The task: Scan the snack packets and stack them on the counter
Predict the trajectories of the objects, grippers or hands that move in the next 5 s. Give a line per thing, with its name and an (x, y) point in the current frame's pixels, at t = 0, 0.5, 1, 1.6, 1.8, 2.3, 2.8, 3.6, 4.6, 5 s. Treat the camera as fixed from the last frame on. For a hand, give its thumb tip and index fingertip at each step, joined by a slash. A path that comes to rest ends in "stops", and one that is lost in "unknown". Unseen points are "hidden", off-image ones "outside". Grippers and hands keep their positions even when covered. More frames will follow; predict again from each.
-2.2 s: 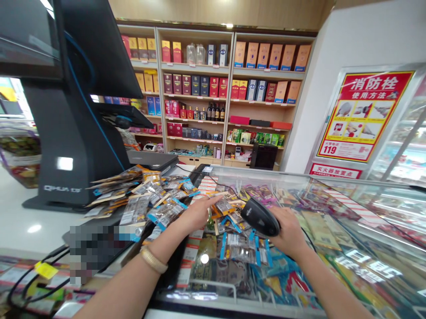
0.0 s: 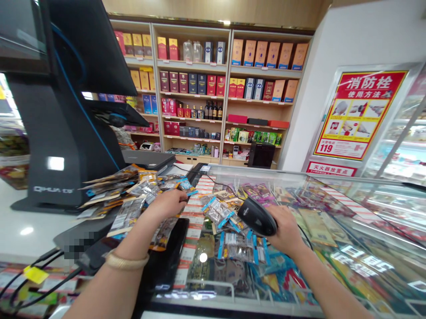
orange-edged snack packet: (163, 233) (177, 221) (203, 186) (222, 194) (226, 203) (226, 203) (226, 203) (226, 203) hidden hidden
orange-edged snack packet: hidden hidden hidden hidden hidden (170, 186) (194, 181) (207, 190) (228, 206) (228, 206)
left hand: (183, 204)/(189, 204) (180, 204)/(183, 205) (199, 184)/(190, 185) (217, 198)/(211, 199) (215, 206)/(215, 204) (184, 207)/(185, 204) (193, 191)/(198, 182) (214, 192)/(214, 197) (202, 201)/(208, 193) (194, 204)/(197, 196)

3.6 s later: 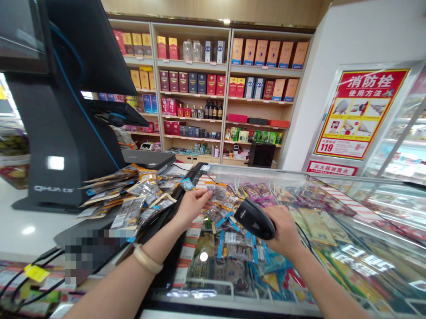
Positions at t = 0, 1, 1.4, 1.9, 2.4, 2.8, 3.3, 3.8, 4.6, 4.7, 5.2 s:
black handheld barcode scanner: (255, 219) (261, 216) (258, 217) (258, 217) (255, 219) (252, 218) (255, 217) (254, 217) (257, 209) (254, 204) (226, 198)
orange-edged snack packet: (207, 189) (228, 205) (228, 205) (228, 205) (228, 205) hidden hidden hidden hidden hidden hidden
blue-edged snack packet: (187, 185) (187, 185) (188, 188) (194, 192) (210, 188) (214, 193) (215, 209) (215, 209) (215, 209) (215, 209) hidden
beige snack packet with large black characters: hidden hidden hidden hidden hidden hidden (123, 221) (127, 218) (157, 187) (180, 179) (195, 184)
left hand: (214, 191)/(214, 196) (202, 200)/(208, 193) (194, 203)/(197, 195) (191, 183)/(191, 187) (197, 183)/(196, 186) (202, 184)/(201, 188) (196, 195)/(197, 185) (135, 222)/(120, 213) (152, 191)/(147, 183) (172, 184)/(172, 179) (192, 194)/(193, 189)
right hand: (261, 227)/(257, 217) (265, 222)/(262, 213) (262, 224)/(260, 214) (262, 223)/(259, 214) (261, 226)/(257, 216) (261, 226)/(255, 217) (262, 224)/(257, 214) (261, 226)/(255, 214) (260, 217)/(259, 209) (260, 211)/(257, 203) (233, 206)/(230, 197)

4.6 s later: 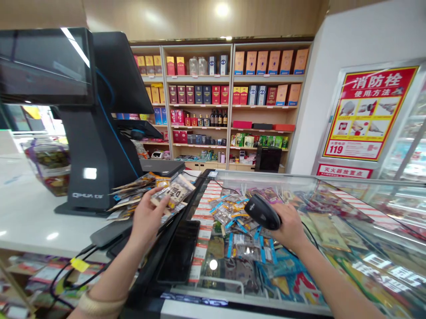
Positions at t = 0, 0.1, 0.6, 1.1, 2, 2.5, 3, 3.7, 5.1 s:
black handheld barcode scanner: (263, 212) (260, 207) (234, 201) (246, 202) (249, 199) (246, 201) (238, 205) stops
beige snack packet with large black characters: (173, 192) (191, 185) (204, 188) (213, 203) (215, 256) stops
orange-edged snack packet: hidden hidden hidden hidden (175, 190) (175, 183) (206, 190) (216, 198) (206, 213)
left hand: (168, 196)/(164, 189) (185, 189)/(184, 184) (202, 198)/(203, 194) (211, 201)/(214, 201) (182, 200)/(182, 191) (178, 195)/(186, 185) (202, 197)/(202, 193) (212, 204)/(212, 201) (180, 191)/(183, 192)
right hand: (267, 219)/(265, 212) (266, 214)/(263, 206) (240, 209)/(237, 200) (248, 209)/(250, 202) (250, 208)/(251, 201) (249, 208)/(249, 202) (242, 214)/(241, 205) stops

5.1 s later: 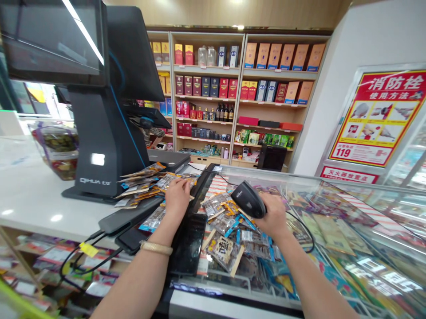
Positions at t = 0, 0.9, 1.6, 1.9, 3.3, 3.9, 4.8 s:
orange-edged snack packet: (181, 182) (210, 186) (213, 207) (213, 207) (213, 207) hidden hidden
blue-edged snack packet: (154, 218) (154, 218) (159, 225) (160, 216) (216, 181) (220, 207) (220, 207)
beige-edged clear snack packet: hidden hidden (180, 200) (180, 200) (180, 200) (184, 195) (209, 182)
left hand: (188, 183)/(189, 184) (197, 182)/(200, 186) (178, 209)/(171, 189) (167, 216)/(164, 196) (214, 188)/(214, 184) (188, 200)/(182, 191) (202, 180)/(195, 183)

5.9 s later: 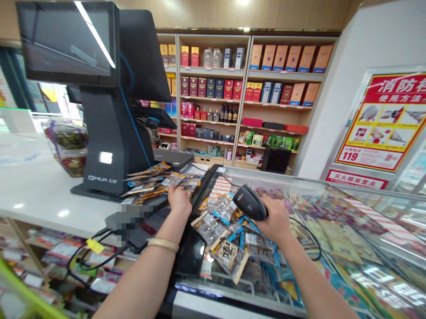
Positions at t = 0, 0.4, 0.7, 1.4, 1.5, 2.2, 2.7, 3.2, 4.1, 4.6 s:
orange-edged snack packet: (174, 181) (174, 180) (184, 175) (220, 179) (221, 180) (232, 208) stops
beige-edged clear snack packet: hidden hidden hidden hidden hidden (183, 190) (185, 192) (204, 184) (218, 189) (238, 243)
left hand: (183, 188)/(177, 180) (181, 190)/(173, 180) (187, 183)/(186, 181) (214, 186)/(205, 189) (216, 186)/(207, 190) (194, 202)/(195, 192) (191, 200)/(195, 199) (191, 181)/(192, 181) (208, 184)/(206, 187) (204, 189)/(204, 182)

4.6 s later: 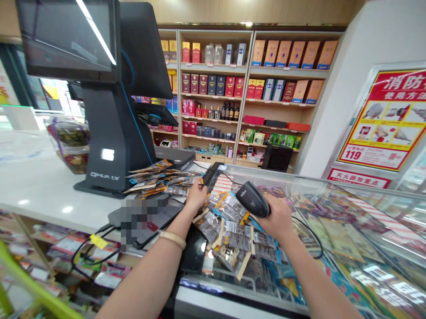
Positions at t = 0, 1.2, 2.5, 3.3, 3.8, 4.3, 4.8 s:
black handheld barcode scanner: (253, 199) (250, 203) (246, 204) (232, 216) (232, 216) (245, 208) (256, 201)
orange-edged snack packet: (200, 187) (216, 175) (224, 187) (213, 204) (212, 205) (218, 202) (229, 214)
left hand: (206, 187)/(205, 180) (222, 186)/(218, 179) (224, 201)/(224, 194) (214, 220)/(215, 213) (214, 222)/(214, 215) (217, 215)/(218, 206) (198, 184)/(202, 179)
right hand: (255, 208)/(257, 201) (254, 211)/(254, 203) (252, 214)/(250, 204) (241, 226)/(237, 214) (240, 226)/(236, 214) (251, 217)/(248, 207) (256, 210)/(259, 203)

